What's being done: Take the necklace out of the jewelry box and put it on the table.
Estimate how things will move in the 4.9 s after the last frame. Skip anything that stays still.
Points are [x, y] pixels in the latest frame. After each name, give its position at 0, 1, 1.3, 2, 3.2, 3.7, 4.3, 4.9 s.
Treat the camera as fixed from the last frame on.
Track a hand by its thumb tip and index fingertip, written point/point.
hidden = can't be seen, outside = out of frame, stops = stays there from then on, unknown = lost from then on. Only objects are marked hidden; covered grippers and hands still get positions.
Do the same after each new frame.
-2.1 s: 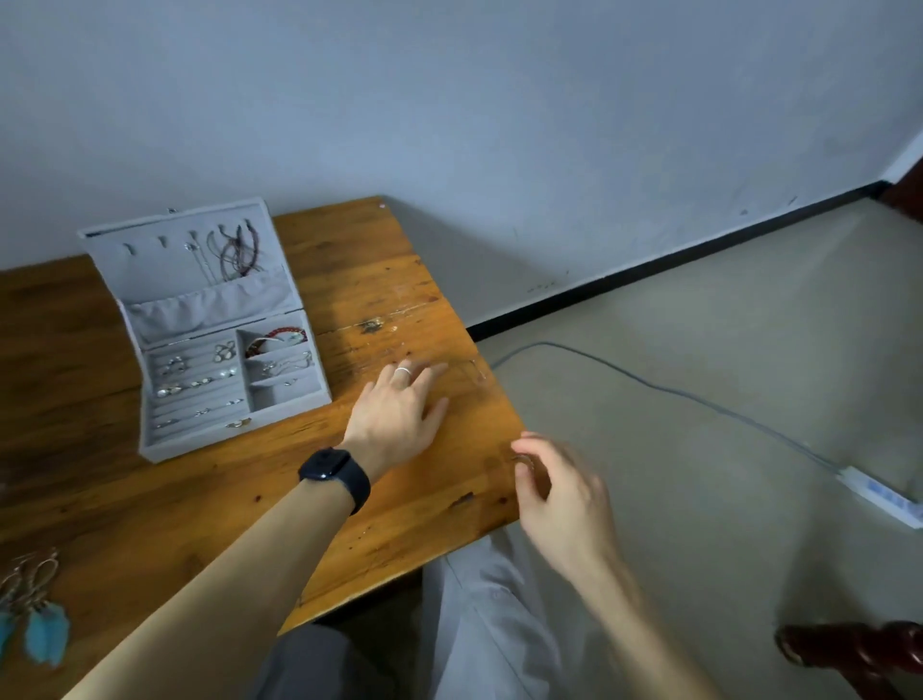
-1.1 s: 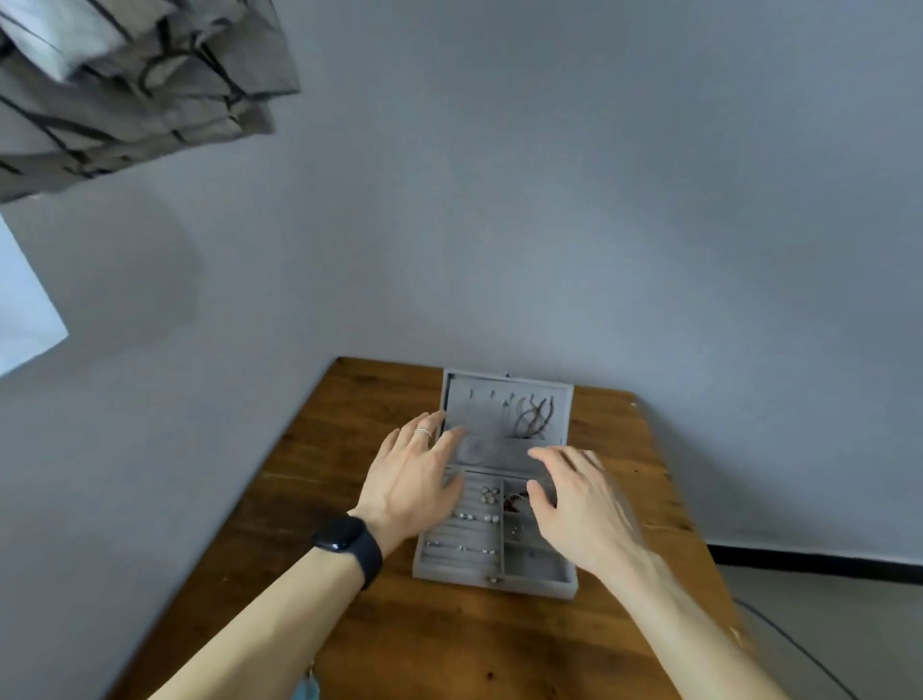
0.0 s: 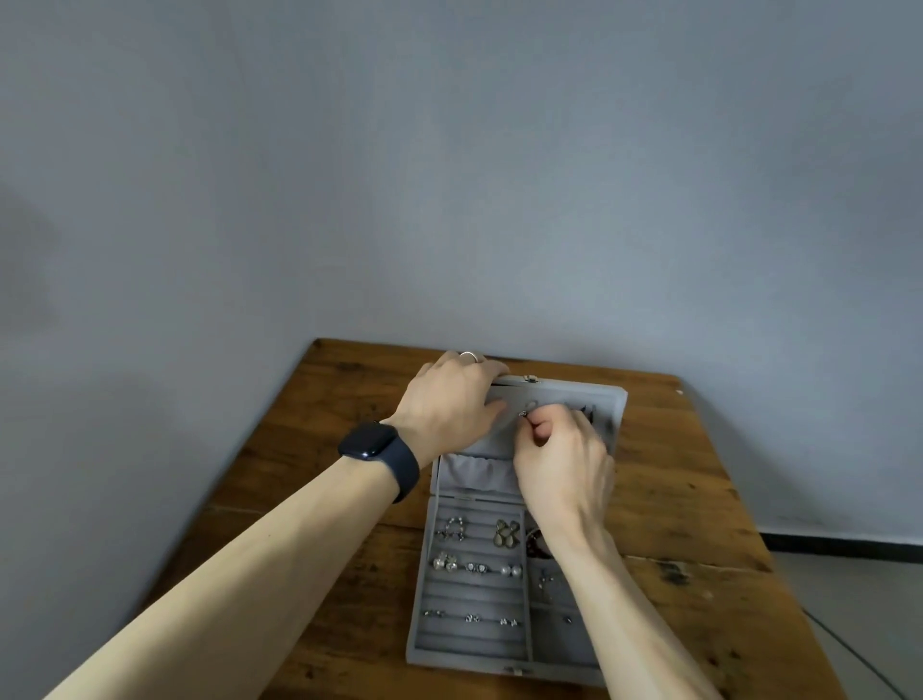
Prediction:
thin silver pendant necklace: [529, 414] [536, 404] [553, 406] outside outside outside outside outside
left hand: [503, 395]/[504, 359] [495, 392]/[504, 358] [504, 397]/[512, 358] [783, 511]/[786, 514] outside outside outside outside
right hand: [530, 421]/[532, 425] [546, 374]/[540, 384] [586, 366]/[596, 385] [914, 494]/outside outside outside outside outside

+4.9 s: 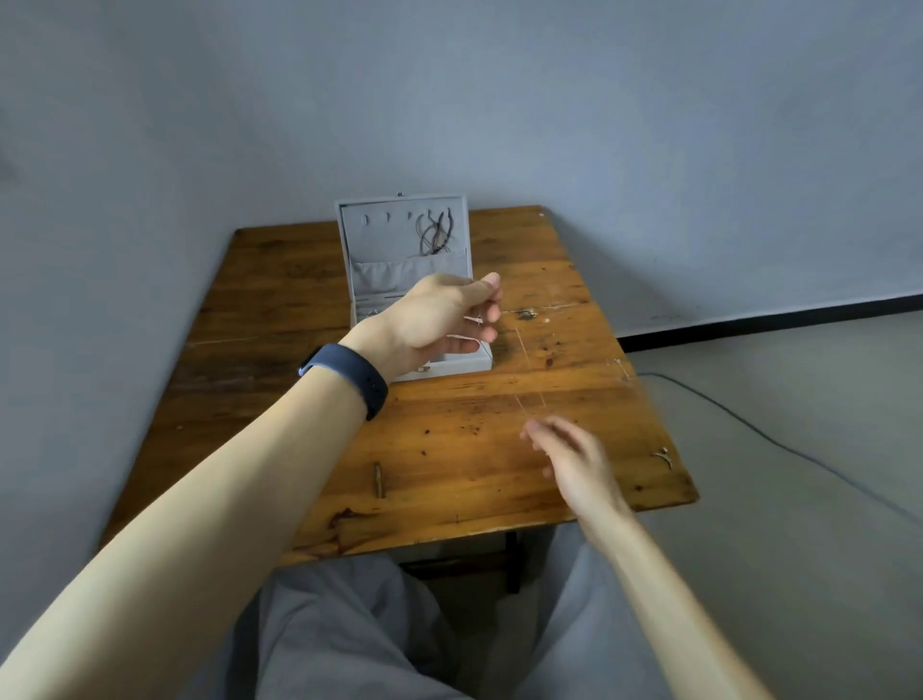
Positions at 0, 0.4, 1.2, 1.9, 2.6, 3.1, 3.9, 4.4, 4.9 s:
thin silver pendant necklace: [519, 368] [584, 407] [616, 411] [619, 408] hidden hidden hidden hidden hidden
dark cord necklace with round pendant: [428, 235] [428, 235] [428, 235] [428, 235] [428, 235] [428, 235] [428, 235] [426, 227] [421, 179]
left hand: [497, 276]/[497, 300] [567, 327]/[576, 330] [594, 329]/[590, 335] [587, 340]/[580, 337] [526, 336]/[522, 325] [361, 305]/[362, 284] [377, 207]/[373, 180] stops
right hand: [528, 423]/[517, 432] [580, 468]/[567, 471] [639, 478]/[633, 487] [643, 468]/[656, 484] [616, 394]/[612, 389] [460, 296]/[454, 285] [427, 224]/[440, 224] [432, 206]/[441, 217] [444, 130]/[447, 133]

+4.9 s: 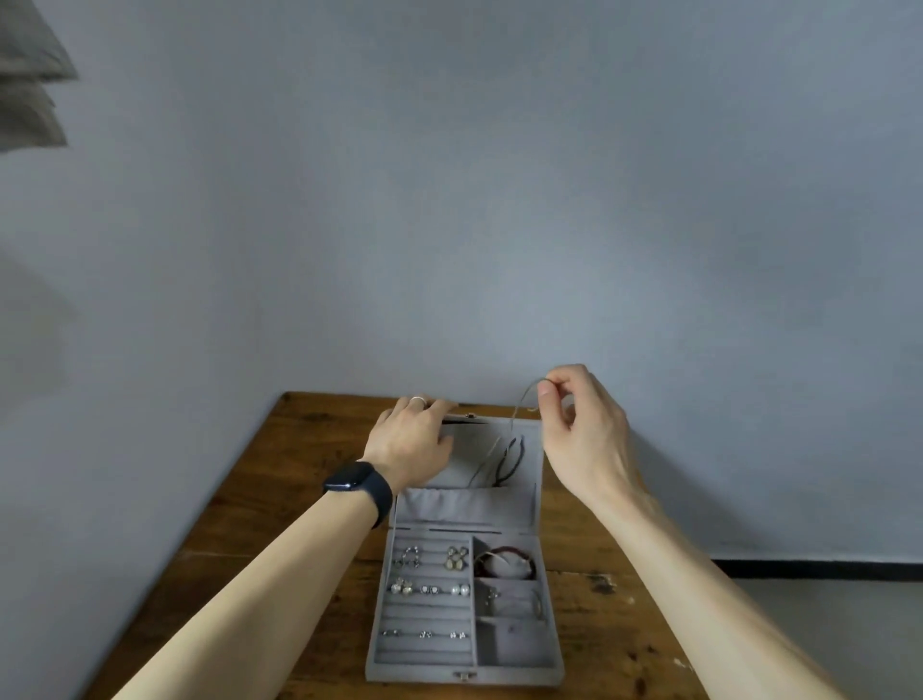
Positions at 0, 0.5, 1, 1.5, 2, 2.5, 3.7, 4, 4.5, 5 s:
dark cord necklace with round pendant: [509, 430] [630, 450] outside outside outside outside outside outside outside outside
left hand: [449, 431]/[453, 396] [610, 420]/[618, 417] [684, 622]/[677, 640] outside [631, 574]/[637, 621] [583, 578]/[579, 602] [679, 621]/[660, 615] [663, 615]/[645, 604] [672, 614]/[642, 597] [661, 692]/[645, 625]
right hand: [547, 385]/[548, 387] [646, 337]/[642, 338] [731, 592]/[718, 591] outside/[680, 686] outside outside outside outside outside outside

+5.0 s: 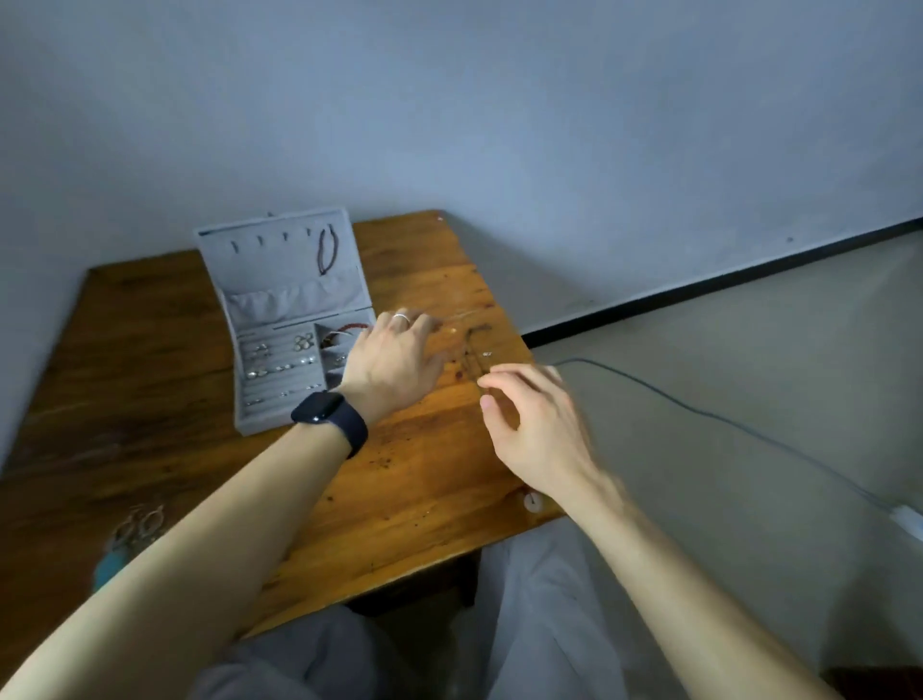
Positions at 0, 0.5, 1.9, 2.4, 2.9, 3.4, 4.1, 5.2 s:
red-brown cord necklace: [327, 250] [327, 250] [319, 236] [256, 202] [291, 170] [264, 283] [336, 395] [453, 442]
left hand: [444, 352]/[436, 321] [306, 315]/[302, 279] [267, 218]/[279, 200] [237, 229]/[252, 203] [245, 189]/[257, 163] [297, 215]/[293, 226] [302, 294]/[306, 327] [429, 351]/[418, 354]
right hand: [491, 399]/[485, 384] [375, 294]/[369, 279] [327, 210]/[326, 211] [261, 145]/[261, 148] [252, 43]/[253, 47] [277, 188]/[279, 187] [364, 442]/[361, 469] [492, 525]/[486, 534]

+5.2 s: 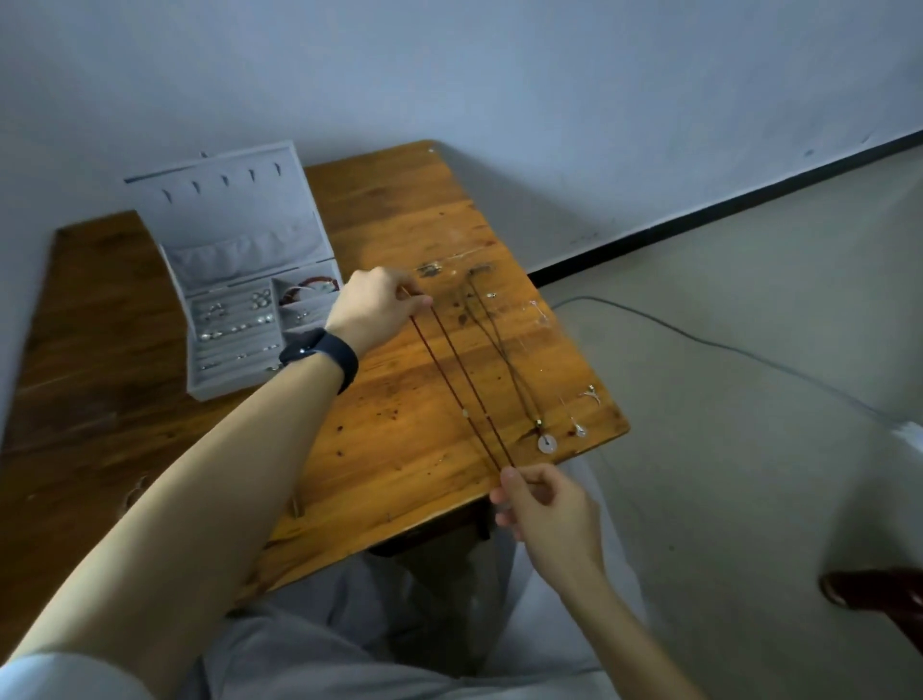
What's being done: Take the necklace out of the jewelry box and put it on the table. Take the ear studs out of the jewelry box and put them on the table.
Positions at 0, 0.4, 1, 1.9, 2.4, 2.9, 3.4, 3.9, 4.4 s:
red-brown cord necklace: [463, 390] [473, 383] [478, 386] [482, 392] [483, 389] [455, 330] stops
left hand: [430, 295]/[419, 300] [452, 301]/[443, 302] [459, 300]/[451, 298] [464, 332]/[458, 306] [459, 332]/[458, 314] [365, 348]/[365, 320] [229, 360]/[211, 329] [197, 372]/[192, 334] [182, 306]/[194, 295]
right hand: [508, 470]/[502, 479] [509, 445]/[507, 476] [507, 443]/[517, 480] [502, 498]/[504, 453] [508, 491]/[504, 448] [418, 393]/[410, 365] [322, 346]/[308, 317] [316, 350]/[310, 349] [203, 289]/[201, 285]

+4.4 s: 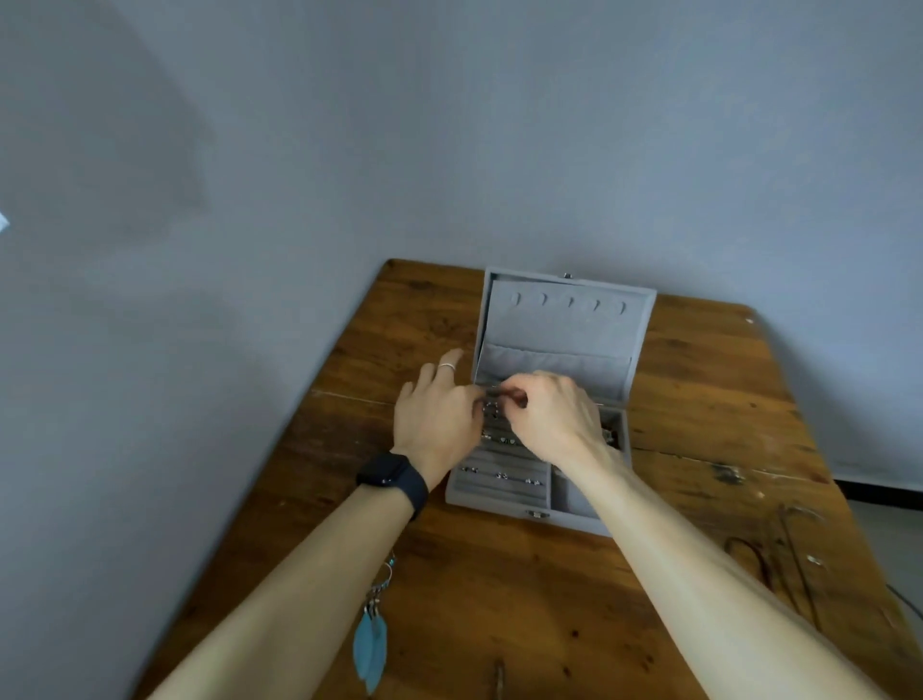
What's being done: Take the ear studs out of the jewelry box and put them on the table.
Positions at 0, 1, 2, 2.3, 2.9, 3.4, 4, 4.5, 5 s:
silver drop earring: hidden hidden [451, 604] [448, 601] [446, 590] stops
silver drop earring: [495, 403] [569, 429] [492, 631] [461, 605] [467, 591] stops
left hand: [477, 398]/[485, 387] [481, 390]/[476, 393] [458, 575]/[454, 583] [455, 568]/[451, 570] [433, 565]/[440, 555] [444, 583]/[448, 568] [504, 432]/[510, 409] [534, 402]/[542, 393] [522, 402]/[533, 396]
right hand: [503, 392]/[499, 383] [575, 421]/[571, 415] [497, 615]/[491, 619] [469, 580]/[469, 575] [489, 589]/[487, 575] [474, 607]/[480, 581] [573, 466]/[569, 450] [548, 414]/[547, 401] [553, 417]/[550, 399]

